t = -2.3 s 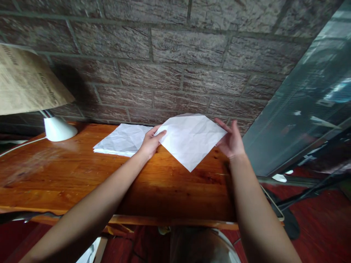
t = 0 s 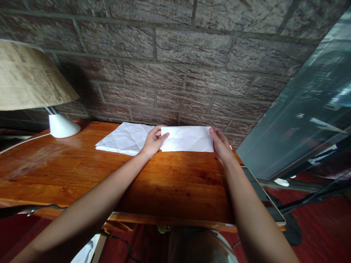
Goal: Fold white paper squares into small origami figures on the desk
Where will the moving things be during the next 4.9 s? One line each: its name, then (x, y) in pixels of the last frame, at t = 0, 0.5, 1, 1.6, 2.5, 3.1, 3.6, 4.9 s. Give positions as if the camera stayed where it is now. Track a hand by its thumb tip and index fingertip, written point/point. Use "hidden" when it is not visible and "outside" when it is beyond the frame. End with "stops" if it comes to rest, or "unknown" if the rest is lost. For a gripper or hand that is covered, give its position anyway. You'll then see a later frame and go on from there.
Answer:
creased white paper sheet: (188, 139) (184, 142) (183, 149) (180, 154) (182, 146) (175, 153) (177, 145) (179, 127)
left hand: (172, 133)/(167, 128) (170, 132)/(169, 133) (174, 146)/(174, 142) (181, 145)/(177, 152) (178, 137)/(170, 149) (174, 133)/(172, 144) (180, 139)/(178, 140) (180, 139)/(174, 146)
right hand: (209, 130)/(208, 127) (196, 138)/(200, 131) (195, 141)/(194, 139) (192, 140)/(193, 135) (202, 131)/(200, 133) (185, 140)/(183, 143) (186, 142)/(184, 142) (184, 145)/(184, 145)

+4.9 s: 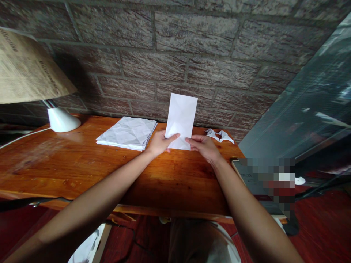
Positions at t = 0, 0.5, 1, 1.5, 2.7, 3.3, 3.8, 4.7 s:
creased white paper sheet: (181, 121) (181, 117) (182, 119) (181, 119) (181, 121) (182, 122) (185, 120) (183, 132)
right hand: (185, 139)/(185, 140) (184, 140)/(186, 140) (187, 138)/(188, 138) (188, 137)/(188, 139) (188, 138)/(189, 137) (189, 137)/(190, 136) (190, 135)/(191, 137) (192, 135)/(194, 129)

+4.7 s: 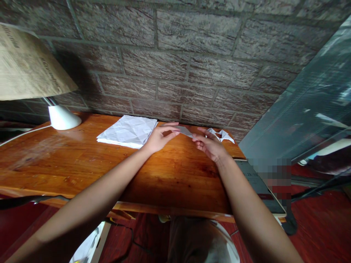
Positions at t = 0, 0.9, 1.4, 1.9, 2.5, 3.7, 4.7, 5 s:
creased white paper sheet: (184, 131) (183, 158) (182, 157) (183, 157) (183, 159) (179, 160) (176, 161) (175, 160)
left hand: (179, 134)/(179, 132) (184, 134)/(182, 133) (182, 133)/(182, 133) (180, 129)/(178, 134) (179, 129)/(179, 135) (183, 134)/(182, 135) (185, 137)/(183, 134) (185, 138)/(183, 134)
right hand: (193, 134)/(195, 128) (190, 133)/(188, 134) (191, 131)/(191, 135) (193, 130)/(193, 134) (192, 131)/(192, 133) (189, 133)/(189, 135) stops

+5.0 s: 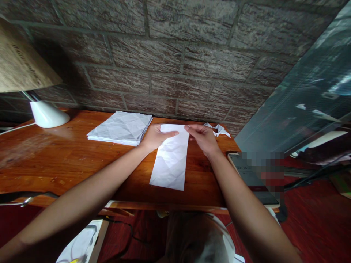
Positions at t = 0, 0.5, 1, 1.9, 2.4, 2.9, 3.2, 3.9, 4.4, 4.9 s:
creased white paper sheet: (171, 156) (170, 156) (171, 156) (175, 143) (176, 138) (179, 128) (176, 122) (182, 109) stops
right hand: (185, 126)/(184, 130) (183, 128)/(184, 133) (183, 128)/(184, 133) (187, 125)/(187, 128) (181, 133)/(180, 134) (183, 130)/(182, 131) (179, 139)/(177, 138) (181, 138)/(180, 136) stops

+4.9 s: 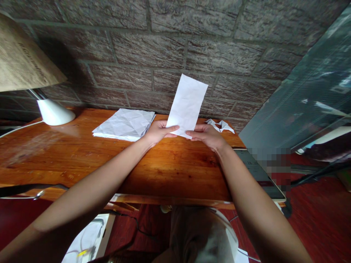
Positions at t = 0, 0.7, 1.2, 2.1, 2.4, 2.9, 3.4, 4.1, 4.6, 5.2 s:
creased white paper sheet: (186, 106) (188, 104) (186, 102) (182, 102) (181, 102) (182, 102) (182, 102) (182, 103) (183, 106) (181, 111)
left hand: (181, 127)/(180, 125) (182, 128)/(180, 125) (181, 126)/(179, 123) (180, 122)/(178, 122) (179, 123)/(178, 122) (179, 122)/(178, 122) (179, 122)/(178, 122) (179, 120)/(177, 122) (178, 124)/(175, 123) (179, 125)/(174, 125)
right hand: (185, 133)/(184, 131) (185, 134)/(184, 131) (185, 133)/(185, 132) (186, 128)/(187, 132) (187, 126)/(187, 132) (186, 127)/(187, 132) (187, 126)/(187, 133) (186, 127)/(188, 133) (187, 126)/(189, 134) (188, 123)/(191, 132)

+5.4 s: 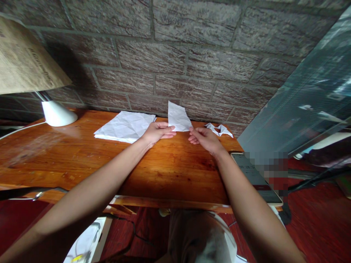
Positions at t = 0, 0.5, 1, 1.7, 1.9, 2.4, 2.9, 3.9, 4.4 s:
creased white paper sheet: (179, 118) (177, 122) (179, 112) (182, 113) (183, 104) (182, 106) (178, 106) (168, 119) (163, 127)
left hand: (178, 127)/(174, 128) (179, 128)/(174, 128) (178, 128)/(177, 128) (181, 129)/(181, 128) (182, 130)/(182, 129) (179, 125)/(181, 127) (175, 122)/(176, 122) (158, 114)/(155, 110) (148, 110)/(145, 109)
right hand: (188, 126)/(190, 135) (190, 130)/(190, 133) (193, 121)/(192, 127) (187, 125)/(190, 130) (187, 125)/(189, 132) (186, 126)/(186, 134) (184, 127)/(185, 135) (173, 139)/(176, 145) (170, 146)/(173, 151)

